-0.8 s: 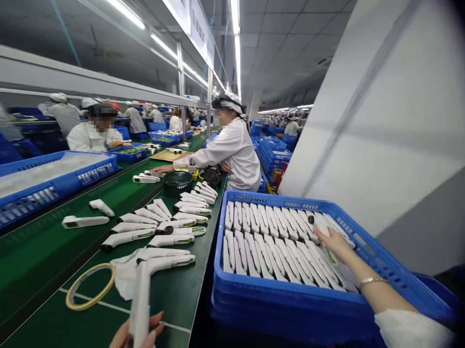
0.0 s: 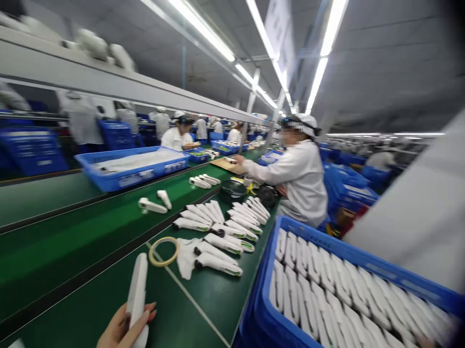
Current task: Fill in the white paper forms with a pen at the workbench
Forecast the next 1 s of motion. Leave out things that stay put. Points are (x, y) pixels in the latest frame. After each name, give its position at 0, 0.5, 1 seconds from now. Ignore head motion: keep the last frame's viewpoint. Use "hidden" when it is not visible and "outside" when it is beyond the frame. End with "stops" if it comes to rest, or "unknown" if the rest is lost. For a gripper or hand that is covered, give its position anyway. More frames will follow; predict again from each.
pair of white thermometers: (156, 203) (156, 203) (178, 208)

